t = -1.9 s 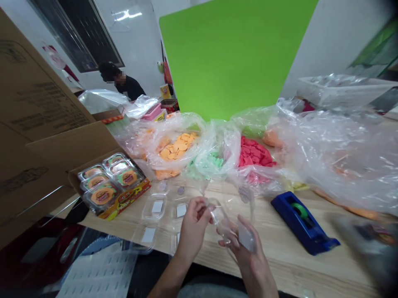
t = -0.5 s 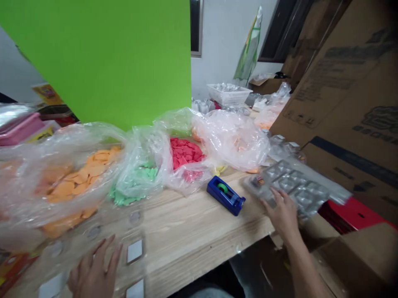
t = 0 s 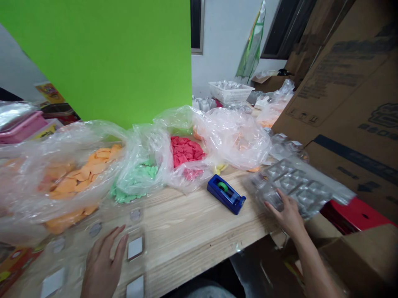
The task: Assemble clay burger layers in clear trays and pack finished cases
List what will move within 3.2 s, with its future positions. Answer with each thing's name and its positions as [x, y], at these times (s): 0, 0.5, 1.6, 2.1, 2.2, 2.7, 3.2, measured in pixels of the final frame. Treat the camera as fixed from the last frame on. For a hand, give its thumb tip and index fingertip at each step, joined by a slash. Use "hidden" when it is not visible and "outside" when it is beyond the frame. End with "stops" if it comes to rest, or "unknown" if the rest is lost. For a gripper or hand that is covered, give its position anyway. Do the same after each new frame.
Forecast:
clear clamshell tray: [269, 194] [274, 195] [161, 242] [160, 235] [161, 233] [156, 220] [174, 245]
clear clamshell tray: hidden hidden [177, 253] [174, 252] [175, 251] [177, 240] [227, 213]
left hand: [126, 241]/[125, 228] [154, 238]/[156, 226] [140, 225]/[142, 228] [141, 226]/[141, 221] [142, 225]/[141, 221] [151, 222]/[152, 221] [161, 232]/[160, 216]
right hand: [267, 202]/[276, 189] [275, 217]/[276, 200] [197, 249]/[177, 233] [183, 282]/[176, 235] [182, 281]/[177, 234] [193, 256]/[181, 225] [233, 215]/[223, 205]

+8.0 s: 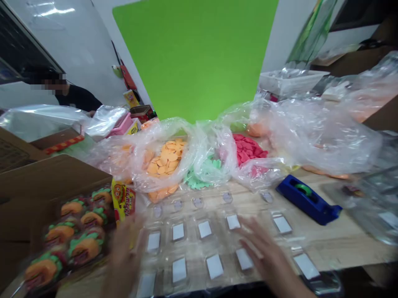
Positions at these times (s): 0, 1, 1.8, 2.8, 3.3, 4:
clear clamshell tray: [150, 261] [154, 254] stops
clear clamshell tray: [239, 239] [234, 241] [238, 248] stops
clear clamshell tray: [294, 244] [268, 243] [266, 241] [266, 245] stops
clear clamshell tray: hidden hidden hidden [376, 208] [393, 212] [270, 241]
left hand: [141, 238]/[138, 220] [232, 245]/[233, 229] [186, 256]/[179, 240] [199, 236]/[199, 227] [253, 236]/[246, 220] [248, 229]/[245, 226]
right hand: [248, 245]/[238, 232] [277, 249]/[264, 233] [247, 253]/[242, 240] [372, 217]/[394, 208] [383, 250]/[370, 217] [312, 254]/[277, 232]

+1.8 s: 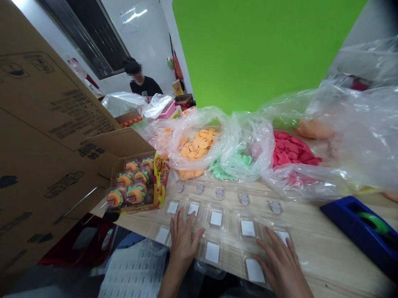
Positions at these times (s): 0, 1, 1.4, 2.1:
clear clamshell tray: hidden outside outside [291, 254]
left hand: [199, 230]/[196, 215] [213, 219]/[215, 212] [270, 240]/[265, 222] [265, 231]/[263, 228]
right hand: [259, 255]/[257, 241] outside outside [352, 296]/[305, 250]

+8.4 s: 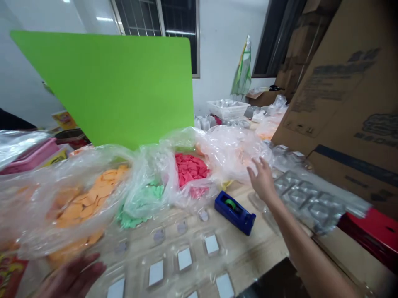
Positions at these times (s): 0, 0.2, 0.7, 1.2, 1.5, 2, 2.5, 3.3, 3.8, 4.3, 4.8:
clear plastic bag of orange clay discs: [239, 153] [241, 155] [243, 152] [240, 150] [241, 152] [237, 156] [243, 157] [247, 157] [245, 156] [246, 158] [250, 159]
handful of orange clay discs: hidden hidden hidden hidden hidden hidden hidden hidden [250, 151] [254, 156] [264, 141]
right hand: [250, 169]/[252, 159] [262, 155]/[266, 150] [259, 142]/[258, 142] [245, 136]/[243, 136] [266, 136]/[265, 134] [244, 168]/[247, 168] [250, 175]/[244, 169] [253, 151]/[254, 149] [250, 153]/[252, 151] [250, 151]/[251, 150] [264, 138]/[261, 138]

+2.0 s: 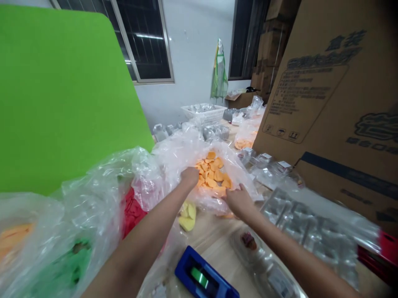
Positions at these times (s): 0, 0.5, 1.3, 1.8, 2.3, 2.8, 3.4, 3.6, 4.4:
clear plastic bag of orange clay discs: [213, 178] [220, 180] [223, 182] [222, 181] [223, 184] [228, 184] stops
handful of orange clay discs: hidden hidden hidden [230, 166] [235, 172] [243, 158] hidden hidden outside
left hand: [203, 169]/[199, 167] [206, 144]/[205, 145] [193, 144]/[194, 150] [194, 148]/[194, 152] [191, 155]/[193, 156] [174, 174]/[178, 170] unknown
right hand: [222, 197]/[226, 195] [230, 205]/[223, 196] [232, 169]/[234, 165] [231, 169]/[232, 165] [230, 166]/[232, 164] [242, 155]/[239, 154] unknown

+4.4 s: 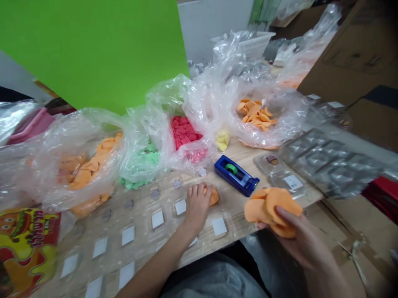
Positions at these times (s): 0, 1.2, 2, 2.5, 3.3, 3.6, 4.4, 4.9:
handful of orange clay discs: [274, 210] [265, 208] [229, 213] [228, 214] [220, 215] [217, 215] [191, 235] [188, 235]
orange clay disc: hidden hidden hidden hidden [180, 239] [183, 239] [163, 249] [163, 249]
left hand: [210, 195]/[214, 189] [224, 264]/[225, 243] [177, 200]/[173, 189] [178, 207]/[183, 197] [178, 231]/[182, 228] [182, 238]/[188, 228] [147, 219]/[151, 217] [149, 225]/[157, 215]
right hand: [273, 206]/[265, 194] [274, 200]/[262, 192] [231, 205]/[225, 194] [236, 200]/[223, 195] [222, 202]/[213, 201] [220, 202]/[211, 201] [190, 218]/[187, 212] [188, 216]/[182, 212]

